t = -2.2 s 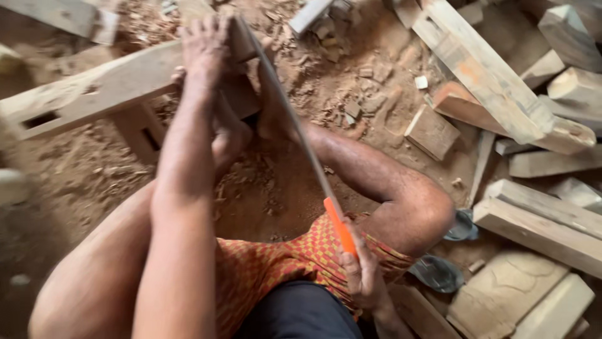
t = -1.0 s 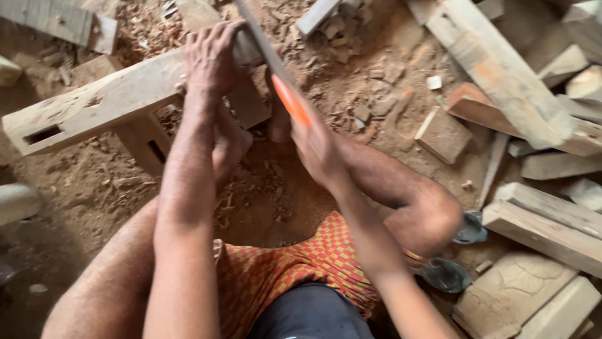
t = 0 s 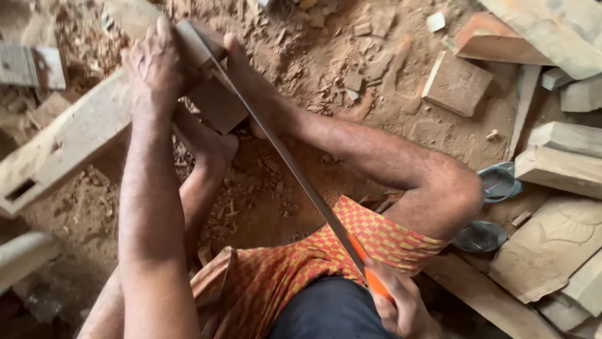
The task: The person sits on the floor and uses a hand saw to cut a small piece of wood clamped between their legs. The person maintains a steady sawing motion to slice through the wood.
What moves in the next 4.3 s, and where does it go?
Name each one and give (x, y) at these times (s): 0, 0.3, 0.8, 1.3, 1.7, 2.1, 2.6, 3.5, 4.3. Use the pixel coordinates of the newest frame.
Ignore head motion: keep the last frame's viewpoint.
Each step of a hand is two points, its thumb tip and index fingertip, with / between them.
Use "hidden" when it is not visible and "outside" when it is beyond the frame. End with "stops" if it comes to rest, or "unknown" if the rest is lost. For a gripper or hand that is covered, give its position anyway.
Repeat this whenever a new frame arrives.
hand saw with orange handle: (297, 173) outside (230, 87) (287, 177) (171, 29) (302, 159) (287, 143) (156, 10) (204, 78)
wooden beam with mortise slots: (94, 122) (84, 121) (90, 120) (87, 123) (86, 121) (107, 106) (113, 111) (94, 121) (91, 131)
left hand: (199, 78)/(161, 28) (197, 70)/(159, 18) (193, 68)/(159, 17) (173, 65)/(151, 18) (193, 54)/(162, 14) (177, 24)/outside (187, 41)/(171, 9) (176, 60)/(150, 19) (191, 52)/(152, 23)
right hand: (364, 275)/(360, 243) (249, 108)/(240, 77) (300, 188)/(295, 158) (352, 268)/(349, 233) (245, 120)/(234, 87) (263, 166)/(244, 135) (228, 126)/(208, 93) (228, 119)/(223, 80) (277, 178)/(273, 149)

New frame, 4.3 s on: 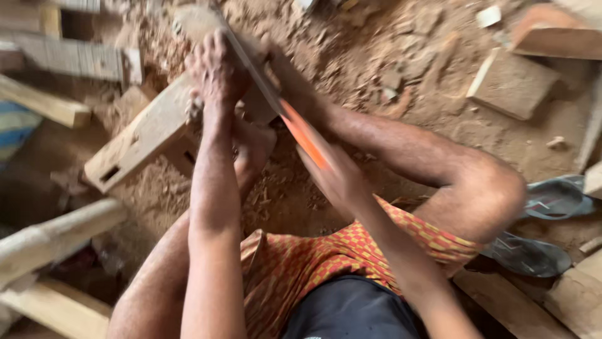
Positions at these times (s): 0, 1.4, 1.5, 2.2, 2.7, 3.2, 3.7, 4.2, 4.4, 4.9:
hand saw with orange handle: (256, 75) (332, 145) (344, 163) (328, 129) (338, 161) (270, 56) outside (286, 68) (253, 35) (237, 31)
wooden beam with mortise slots: (165, 121) (178, 113) (178, 116) (177, 119) (177, 118) (173, 117) (171, 113) (175, 115) (171, 115) (166, 118)
left hand: (249, 55)/(219, 30) (244, 53)/(232, 28) (251, 55)/(232, 30) (251, 56)/(237, 30) (257, 66)/(230, 31) (251, 49)/(237, 23) (259, 50)/(236, 19) (248, 38)/(235, 19) (254, 46)/(237, 20) (246, 51)/(230, 25)
right hand: (314, 171)/(313, 143) (368, 215)/(366, 187) (386, 242)/(384, 213) (391, 221)/(392, 193) (409, 274)/(408, 246) (329, 141)/(324, 110) (295, 81)/(290, 51) (347, 162)/(342, 135) (317, 122)/(310, 95) (288, 102)/(284, 73)

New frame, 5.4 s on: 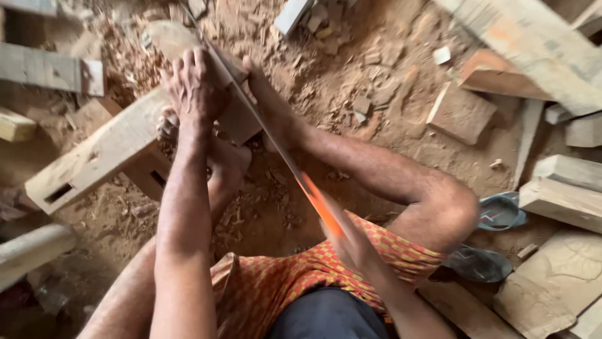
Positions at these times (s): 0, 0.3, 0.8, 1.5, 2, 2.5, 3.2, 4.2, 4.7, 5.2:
hand saw with orange handle: (267, 130) (247, 101) (199, 30) (209, 33) (215, 34) (303, 141) (264, 87) (298, 151) (211, 43) (220, 58)
wooden beam with mortise slots: (127, 135) (123, 136) (122, 137) (131, 129) (135, 127) (138, 127) (137, 126) (138, 131) (128, 133) (130, 132)
left hand: (232, 83)/(199, 52) (219, 71)/(198, 46) (228, 69)/(199, 46) (227, 66)/(209, 36) (237, 66)/(208, 36) (234, 70)/(207, 36) (229, 64)/(207, 33) (218, 74)/(205, 50) (228, 77)/(196, 41) (225, 76)/(201, 48)
right hand: (322, 222)/(319, 194) (293, 179)/(292, 147) (247, 101)/(244, 68) (267, 104)/(258, 75) (285, 119)/(275, 90) (352, 223)/(345, 194) (325, 175)/(320, 150) (355, 237)/(353, 211) (260, 119)/(259, 92) (269, 137)/(266, 108)

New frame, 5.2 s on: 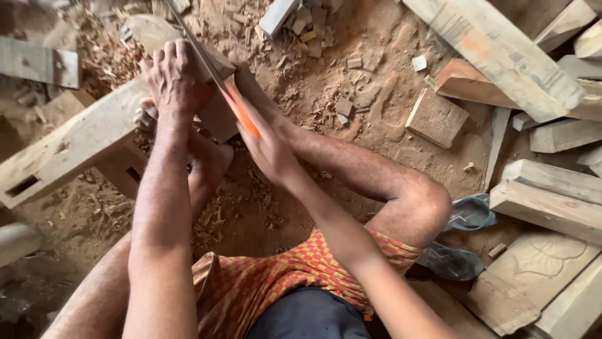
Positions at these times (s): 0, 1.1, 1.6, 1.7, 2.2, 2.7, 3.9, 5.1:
hand saw with orange handle: (200, 52) (288, 192) (261, 148) (277, 178) (242, 104) (182, 12) (297, 191) (262, 155)
wooden beam with mortise slots: (103, 125) (97, 129) (102, 128) (101, 126) (106, 125) (106, 121) (117, 131) (112, 135)
left hand: (206, 73)/(182, 44) (192, 74)/(180, 49) (200, 78)/(176, 49) (203, 82)/(176, 51) (207, 70)/(185, 44) (214, 66)/(190, 33) (201, 70)/(195, 58) (199, 76)/(182, 57)
right hand: (249, 134)/(247, 105) (342, 279)/(343, 252) (311, 227)/(301, 200) (343, 286)/(337, 257) (299, 192)/(296, 164) (244, 96)/(240, 67) (309, 220)/(305, 192) (315, 241)/(310, 214)

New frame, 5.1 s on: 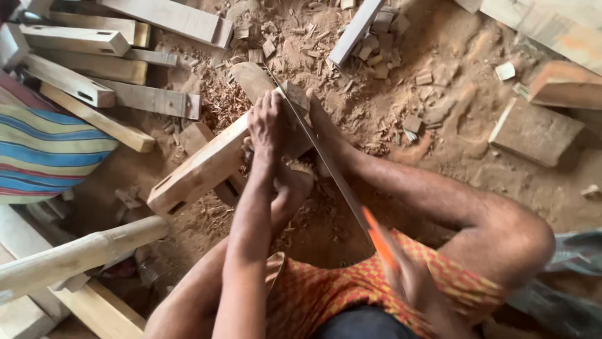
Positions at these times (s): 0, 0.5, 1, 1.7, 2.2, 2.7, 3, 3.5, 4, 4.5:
hand saw with orange handle: (335, 171) (362, 209) (306, 132) (352, 181) (289, 82) (423, 121) (391, 168) (383, 182) (386, 191) (384, 199)
wooden beam with mortise slots: (221, 153) (226, 159) (216, 164) (222, 162) (226, 158) (240, 168) (236, 161) (229, 141) (228, 145) (223, 156)
left hand: (285, 104)/(272, 90) (285, 115)/(278, 98) (287, 114)/(273, 97) (291, 107)/(283, 94) (298, 101)/(288, 90) (290, 90)/(282, 81) (308, 98)/(286, 80) (272, 111)/(270, 79) (298, 109)/(277, 73) (295, 104)/(291, 75)
right hand: (386, 261)/(381, 231) (393, 263)/(391, 235) (342, 215)/(344, 184) (410, 288)/(408, 253) (335, 143)/(330, 119) (479, 254)/(476, 224) (456, 276)/(446, 255) (440, 264)/(434, 236) (451, 298)/(450, 261) (460, 328)/(456, 294)

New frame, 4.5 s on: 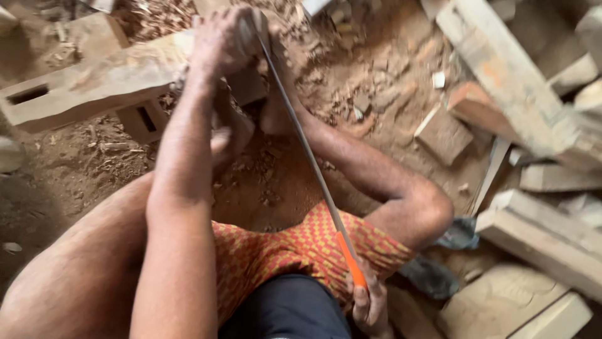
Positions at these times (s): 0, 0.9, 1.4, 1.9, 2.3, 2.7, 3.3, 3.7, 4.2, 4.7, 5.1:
hand saw with orange handle: (314, 168) (265, 70) (274, 116) (288, 152) (247, 7) (279, 94) (283, 119) (283, 128) (247, 23) (247, 12) (302, 168)
wooden beam with mortise slots: (127, 77) (117, 76) (124, 81) (128, 83) (122, 84) (122, 81) (133, 79) (138, 78) (136, 75) (139, 73) (141, 81)
left hand: (239, 44)/(242, 6) (225, 59)/(218, 7) (226, 63)/(220, 22) (224, 68)/(217, 23) (233, 52)/(225, 14) (231, 42)/(224, 21) (232, 54)/(222, 26) (229, 56)/(221, 21) (232, 49)/(225, 6) (233, 46)/(226, 8) (226, 47)/(222, 21)
right hand: (359, 286)/(361, 257) (290, 146)/(295, 116) (311, 210)/(313, 184) (335, 278)/(336, 249) (281, 96)/(282, 65) (309, 183)/(314, 156) (319, 211)/(322, 188) (314, 218)/(315, 195) (270, 108)/(271, 83) (268, 92)/(274, 64) (345, 276)/(349, 250)

